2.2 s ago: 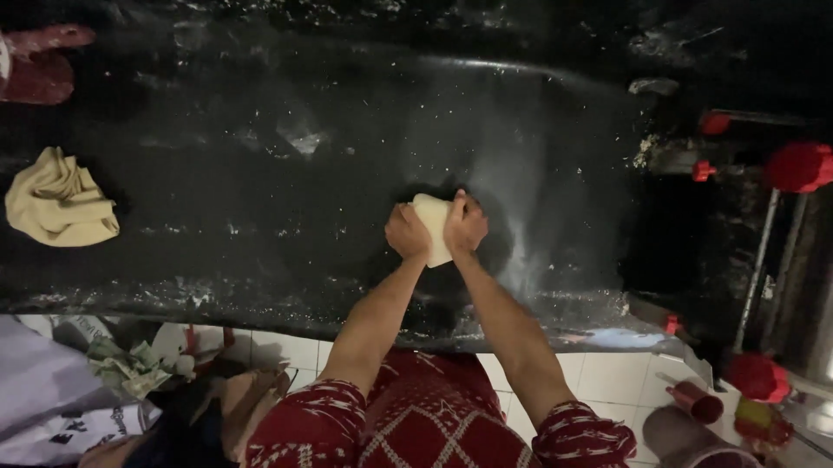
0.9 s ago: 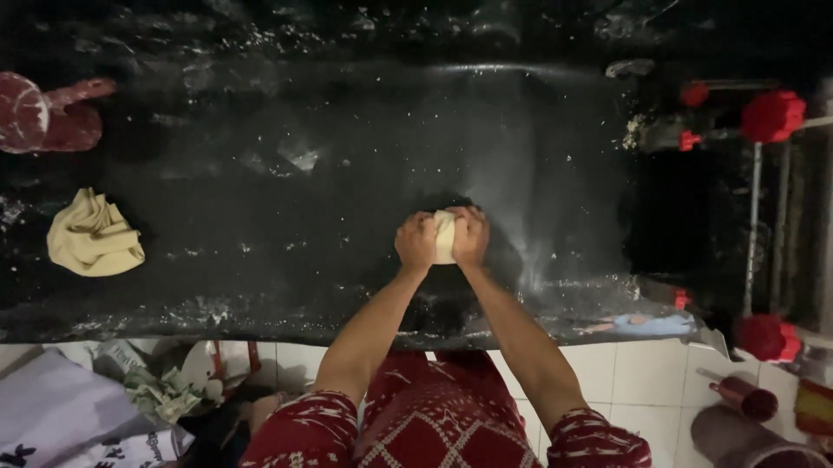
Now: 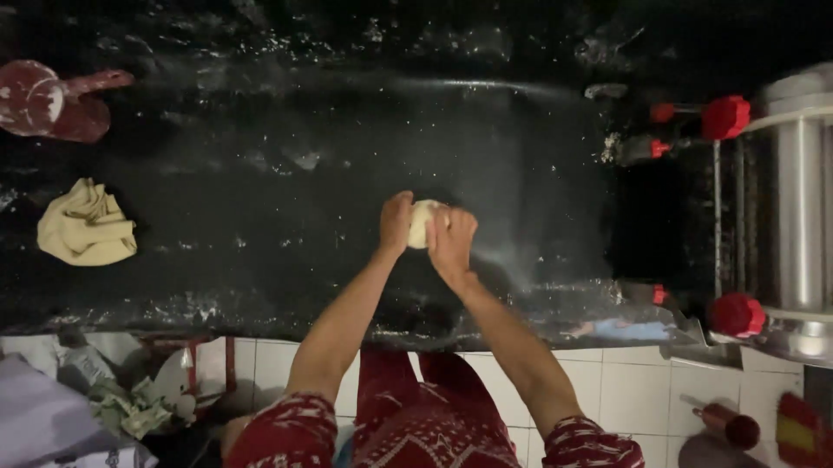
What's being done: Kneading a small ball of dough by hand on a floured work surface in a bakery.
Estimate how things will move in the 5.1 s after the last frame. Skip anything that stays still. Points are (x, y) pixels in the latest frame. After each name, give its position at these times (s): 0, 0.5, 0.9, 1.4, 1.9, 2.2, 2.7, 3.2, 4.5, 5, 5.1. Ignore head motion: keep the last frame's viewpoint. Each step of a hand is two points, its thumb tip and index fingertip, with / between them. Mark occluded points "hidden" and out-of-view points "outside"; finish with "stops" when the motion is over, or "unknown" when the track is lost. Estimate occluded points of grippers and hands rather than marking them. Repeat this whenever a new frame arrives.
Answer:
small ball of pale dough: (422, 224) (418, 239) (412, 237) (414, 231) (421, 225) (416, 220) (417, 214) (422, 221) (414, 244) (413, 238) (418, 234)
left hand: (412, 199)/(415, 195) (406, 219)/(393, 215) (389, 210)/(394, 220) (386, 196)/(393, 214) (409, 197)/(395, 205) (410, 211)/(396, 205) (405, 206)/(409, 201) (396, 195)/(399, 210) (388, 214)/(399, 225) (391, 210)/(397, 220) (399, 202)/(407, 210)
right hand: (427, 220)/(434, 215) (424, 236)/(430, 222) (419, 212)/(425, 211) (425, 193)/(430, 204) (412, 236)/(422, 241) (421, 241)/(423, 246) (412, 208)/(421, 195) (424, 188)/(432, 195) (413, 216)/(415, 220) (424, 214)/(420, 215) (431, 218)/(423, 212)

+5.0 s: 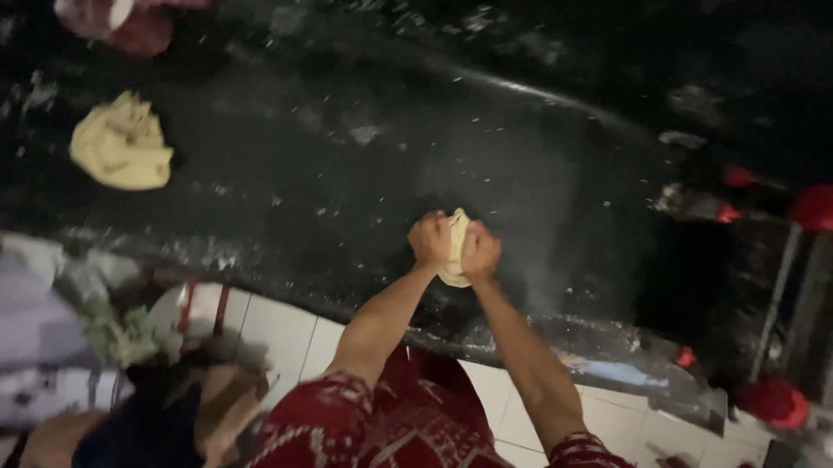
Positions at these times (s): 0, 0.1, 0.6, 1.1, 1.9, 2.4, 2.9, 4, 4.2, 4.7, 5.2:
small ball of pale dough: (456, 247) (466, 247) (456, 253) (449, 231) (476, 217) (463, 246) (463, 235) (463, 247) (472, 243) stops
left hand: (441, 214)/(443, 224) (456, 210)/(459, 218) (472, 234)/(442, 214) (437, 211)/(429, 211) (467, 194)/(468, 188) (459, 237)/(450, 218) (448, 212)/(449, 209) (457, 231)/(447, 215) (473, 227)/(468, 202) (466, 209)/(464, 214) (451, 206)/(450, 216)
right hand: (474, 226)/(468, 226) (486, 235)/(477, 227) (468, 268)/(472, 257) (459, 230)/(476, 227) (492, 215)/(501, 202) (476, 230)/(481, 224) (466, 206)/(478, 201) (480, 235)/(482, 231) (490, 227)/(503, 213) (489, 198)/(492, 212) (483, 201)/(490, 208)

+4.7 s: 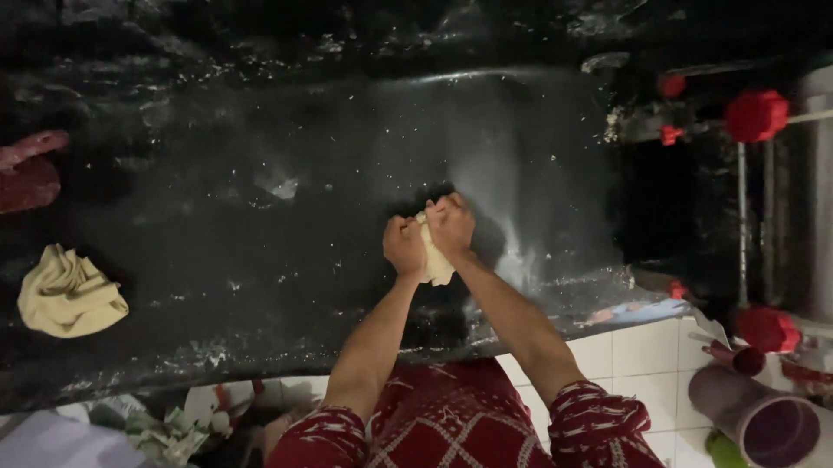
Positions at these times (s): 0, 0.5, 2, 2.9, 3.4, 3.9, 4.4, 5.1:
small ball of pale dough: (431, 248) (425, 252) (403, 271) (436, 271) (427, 250) (422, 236) (429, 272) (429, 269)
left hand: (411, 225)/(411, 229) (397, 225)/(400, 233) (375, 257)/(384, 261) (444, 253)/(424, 235) (414, 227)/(419, 228) (404, 205)/(406, 213) (431, 257)/(421, 261) (424, 249)/(418, 240)
right hand: (429, 203)/(438, 215) (421, 214)/(431, 218) (409, 257)/(402, 259) (450, 257)/(443, 239) (440, 233)/(430, 219) (437, 204)/(433, 211) (446, 251)/(440, 247) (427, 234)/(426, 236)

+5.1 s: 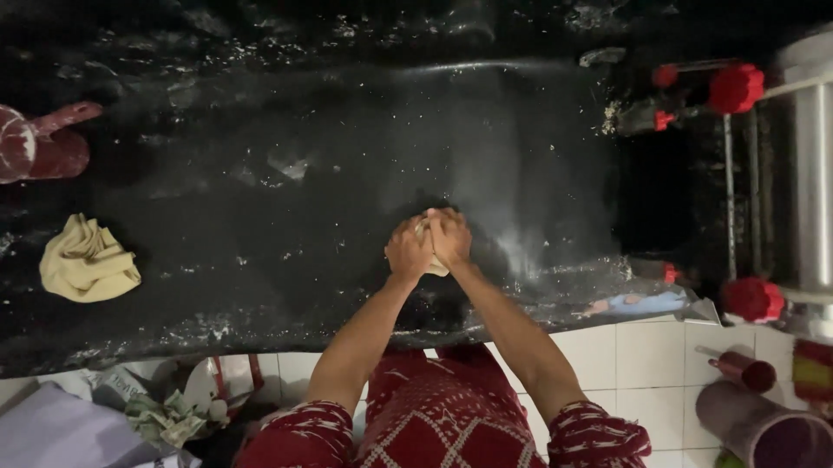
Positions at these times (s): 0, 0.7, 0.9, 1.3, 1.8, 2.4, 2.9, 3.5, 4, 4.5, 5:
small ball of pale dough: (431, 248) (428, 242) (426, 233) (408, 246) (408, 236) (412, 230) (432, 239) (431, 226) (425, 221) (440, 228) (446, 248)
left hand: (427, 229)/(422, 220) (417, 206)/(411, 219) (421, 212)/(415, 210) (393, 217)/(388, 216) (391, 220)/(390, 216) (381, 207)/(386, 214) (419, 199)/(416, 200) (418, 208)/(410, 205) (401, 197)/(408, 201) (431, 200)/(428, 201) (438, 213)/(414, 214)
right hand: (430, 212)/(429, 217) (434, 189)/(433, 202) (441, 207)/(435, 215) (410, 242)/(409, 233) (405, 213)/(409, 218) (419, 187)/(421, 196) (452, 226)/(443, 221) (439, 205)/(437, 204) (433, 199)/(434, 197) (435, 250)/(449, 193) (436, 276)/(457, 231)

